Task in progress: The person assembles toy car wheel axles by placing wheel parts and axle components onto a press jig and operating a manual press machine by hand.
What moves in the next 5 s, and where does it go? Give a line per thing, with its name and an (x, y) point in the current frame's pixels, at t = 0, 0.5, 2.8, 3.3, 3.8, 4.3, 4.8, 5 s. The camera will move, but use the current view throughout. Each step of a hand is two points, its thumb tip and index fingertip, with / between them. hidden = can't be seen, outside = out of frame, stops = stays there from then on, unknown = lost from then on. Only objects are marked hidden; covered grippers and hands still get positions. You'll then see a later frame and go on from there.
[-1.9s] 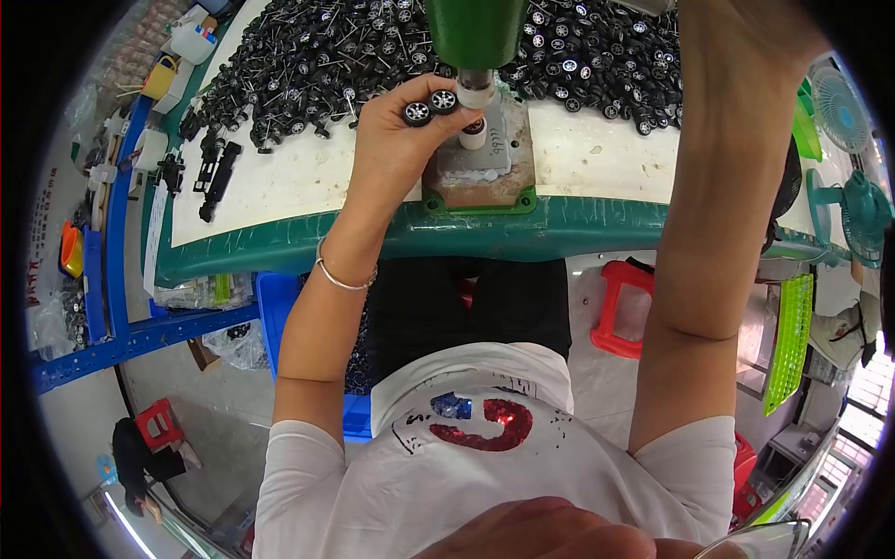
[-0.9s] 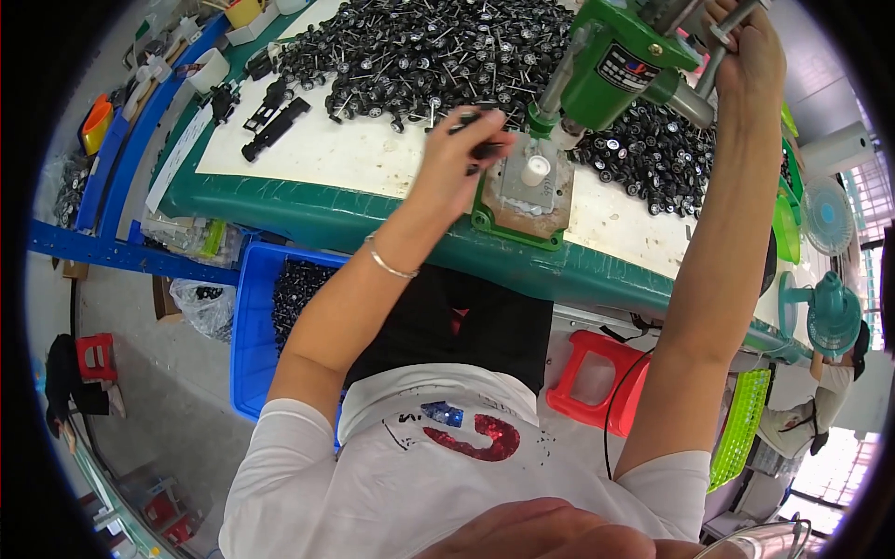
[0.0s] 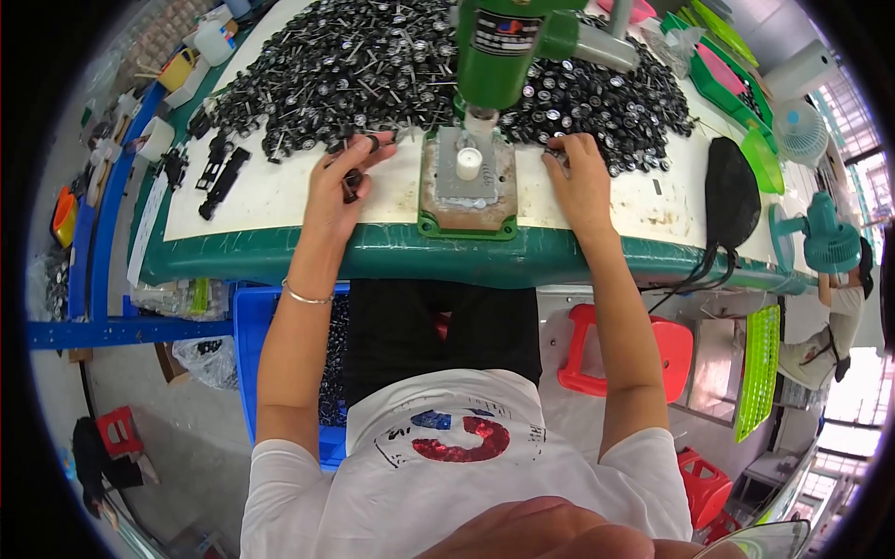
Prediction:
metal press lever: (620, 14) (620, 14) hidden (620, 12) outside (621, 8) stops
bunch of toy wheel axles: (351, 175) (362, 180) (438, 127) (445, 136) (352, 139) (377, 140) (372, 164) (380, 163)
axle with black wheel: (375, 143) (382, 152) (475, 144) hidden hidden hidden hidden hidden
black toy wheel: (555, 151) (473, 152) (473, 159) hidden hidden hidden hidden hidden
left hand: (368, 144)/(373, 140) (398, 160)/(403, 147) (480, 149)/(476, 140) (488, 150)/(483, 147) (389, 132)/(381, 136) (377, 148)/(370, 131) (407, 145)/(410, 133) (416, 149)/(418, 142)
right hand: (548, 159)/(556, 147) (478, 167)/(474, 147) unknown

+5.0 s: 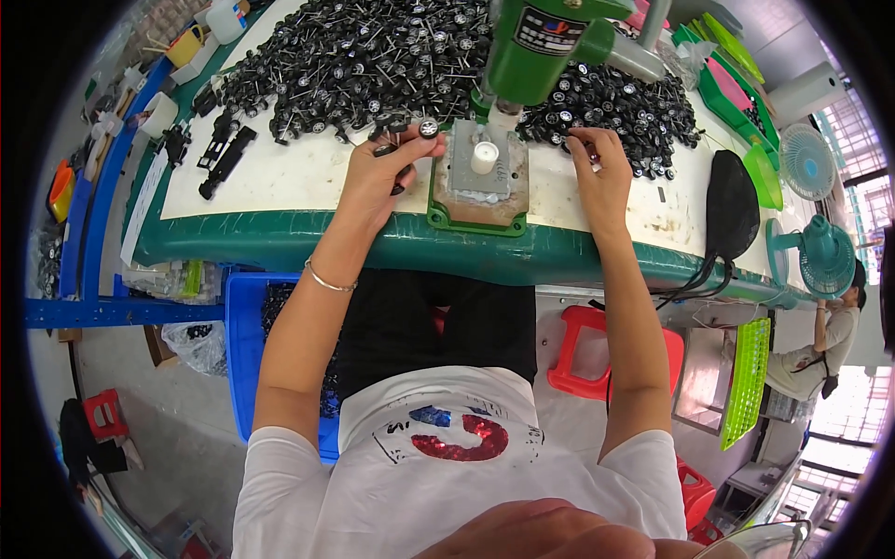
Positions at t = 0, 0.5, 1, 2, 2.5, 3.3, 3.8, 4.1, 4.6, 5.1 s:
bunch of toy wheel axles: (390, 151) (411, 146) (420, 129) (463, 127) (455, 123) (448, 133) (426, 133) (420, 134) stops
axle with black wheel: (428, 129) (458, 127) (468, 124) (506, 133) (493, 139) (488, 143) hidden hidden hidden hidden
black toy wheel: (575, 138) (494, 146) (485, 150) (484, 155) (484, 155) (484, 155) hidden hidden hidden hidden
left hand: (429, 139)/(430, 133) (456, 139)/(454, 137) (467, 138)/(462, 126) (504, 144)/(501, 132) (500, 138)/(497, 128) (493, 145)/(489, 134) (461, 132)/(461, 120) (459, 130)/(462, 121) (453, 132)/(455, 125) (456, 132)/(458, 127)
right hand: (568, 144)/(571, 137) (503, 158)/(509, 145) (486, 165)/(488, 143) unknown

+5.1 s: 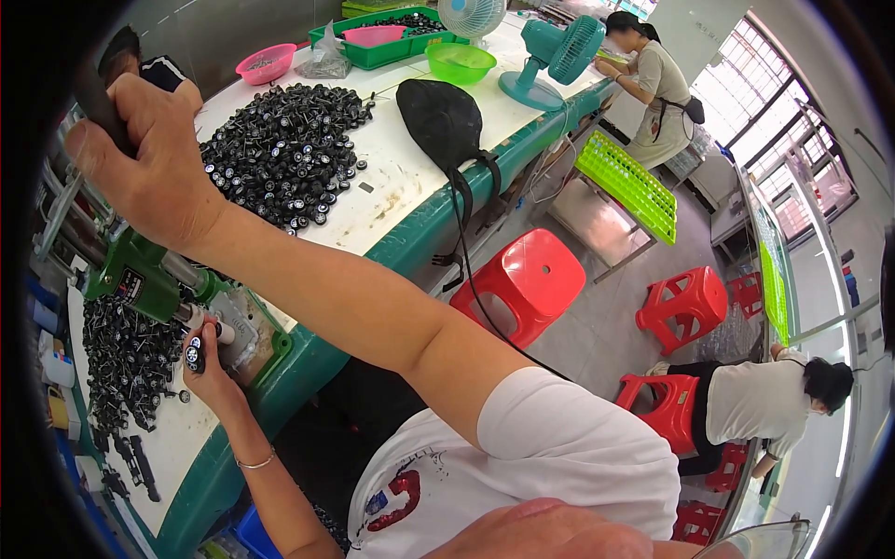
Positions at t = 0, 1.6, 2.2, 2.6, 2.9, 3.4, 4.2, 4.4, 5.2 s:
metal press lever: (98, 105) (111, 200) (132, 187) (133, 212) stops
bunch of toy wheel axles: (194, 355) (204, 345) (253, 540) hidden hidden hidden hidden hidden hidden
axle with black wheel: (182, 395) (182, 395) (182, 395) (182, 395) (183, 368) (186, 375) stops
black toy wheel: hidden hidden hidden hidden (269, 248) (267, 250) (237, 268) (224, 309) (221, 323)
left hand: (205, 327)/(206, 321) (210, 328)/(207, 322) (260, 539)/(234, 532) (192, 419)/(182, 414) (186, 369)/(185, 367) (191, 378)/(181, 365) (195, 382)/(192, 374) stops
right hand: (81, 147)/(122, 140) (162, 49)/(163, 59) (218, 47)/(208, 60) (243, 214)/(246, 209) (269, 263)/(260, 247) (262, 263)/(261, 251) (246, 264)/(235, 258) (233, 311)/(221, 303) (230, 322)/(211, 317)

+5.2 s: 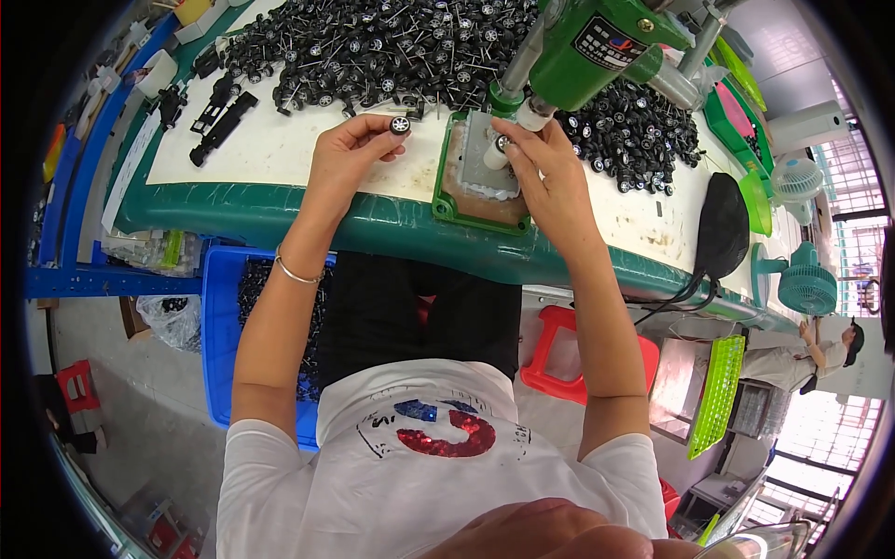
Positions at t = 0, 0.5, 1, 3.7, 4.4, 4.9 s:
metal press lever: (703, 42) (703, 42) (703, 42) (710, 42) (699, 62) (699, 62)
axle with black wheel: (400, 126) (434, 117) (498, 114) (385, 108) (367, 145) (394, 192)
axle with black wheel: hidden hidden hidden hidden (402, 111) (424, 168)
black toy wheel: hidden hidden hidden hidden (565, 147) (522, 140)
left hand: (399, 134)/(401, 126) (431, 131)/(436, 120) (503, 129)/(499, 122) (407, 111)/(408, 107) (400, 103)/(402, 98) (439, 145)/(442, 145)
right hand: (511, 155)/(501, 129) (511, 163)/(511, 144) (510, 160)/(513, 124) (737, 5)/outside (558, 155)/(565, 145) (527, 153)/(527, 137)

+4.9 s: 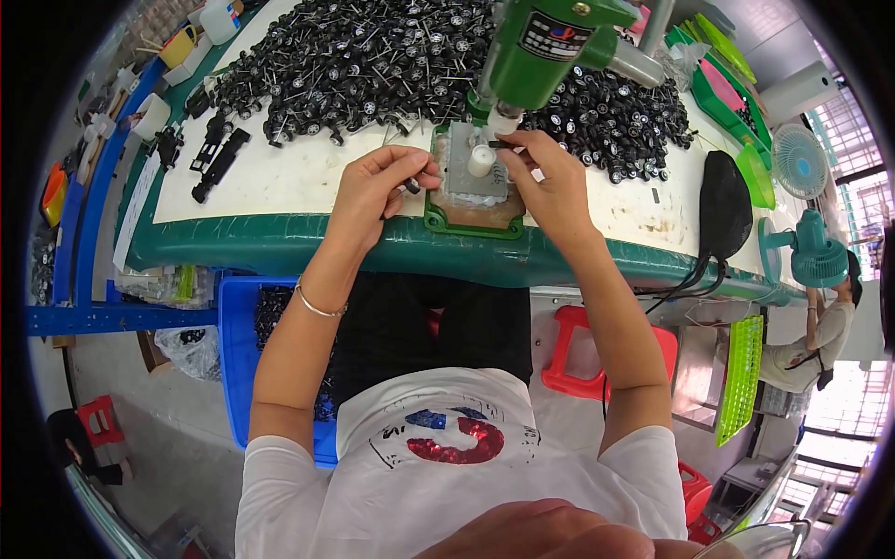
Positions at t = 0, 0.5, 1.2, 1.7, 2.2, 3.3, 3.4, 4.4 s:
metal press lever: (657, 25) (657, 25) (657, 25) (662, 37) (670, 59) (668, 28) stops
axle with black wheel: (386, 210) hidden hidden hidden hidden (360, 178) (361, 178) (397, 150)
axle with black wheel: (413, 183) (434, 136) (495, 137) (487, 139) (492, 144) hidden hidden hidden
black toy wheel: (502, 144) (482, 153) (484, 156) (484, 156) (484, 156) hidden hidden hidden
axle with black wheel: hidden hidden hidden hidden hidden (407, 126) (407, 126) (444, 133)
left hand: (424, 159)/(428, 159) (434, 152)/(442, 141) (499, 138)/(498, 129) (494, 138)/(493, 126) (495, 145)/(494, 132) (389, 130)/(389, 127) (401, 135)/(398, 132) (444, 143)/(438, 137)
right hand: (510, 156)/(509, 140) (488, 160)/(495, 146) (677, 31)/(651, 10) unknown

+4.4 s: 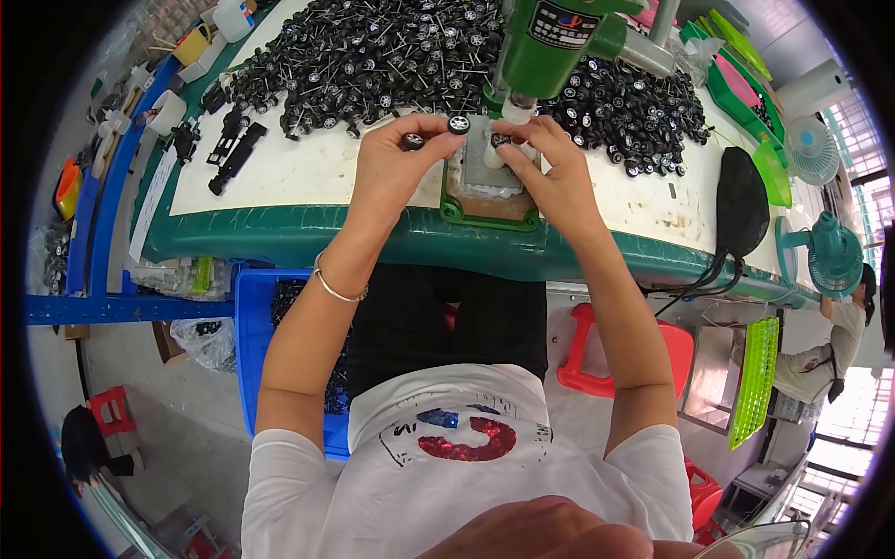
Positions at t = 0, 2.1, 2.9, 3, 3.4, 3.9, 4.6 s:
metal press lever: (664, 20) (694, 48) (689, 30) (671, 9) (662, 22) (664, 19) (668, 13)
axle with black wheel: (413, 143) (464, 131) (479, 123) (461, 114) (389, 142) (386, 159) (422, 177)
axle with black wheel: (459, 126) (503, 140) (511, 134) (492, 110) (386, 116) (384, 117) (419, 128)
axle with black wheel: hidden hidden hidden hidden hidden (428, 108) (468, 113)
black toy wheel: hidden hidden hidden hidden hidden (591, 144) (504, 141)
left hand: (459, 136)/(454, 130) (505, 139)/(503, 132) (517, 134)/(517, 109) (500, 124)/(504, 100) (408, 127)/(406, 118) (427, 125)/(422, 120) (474, 127)/(468, 128)

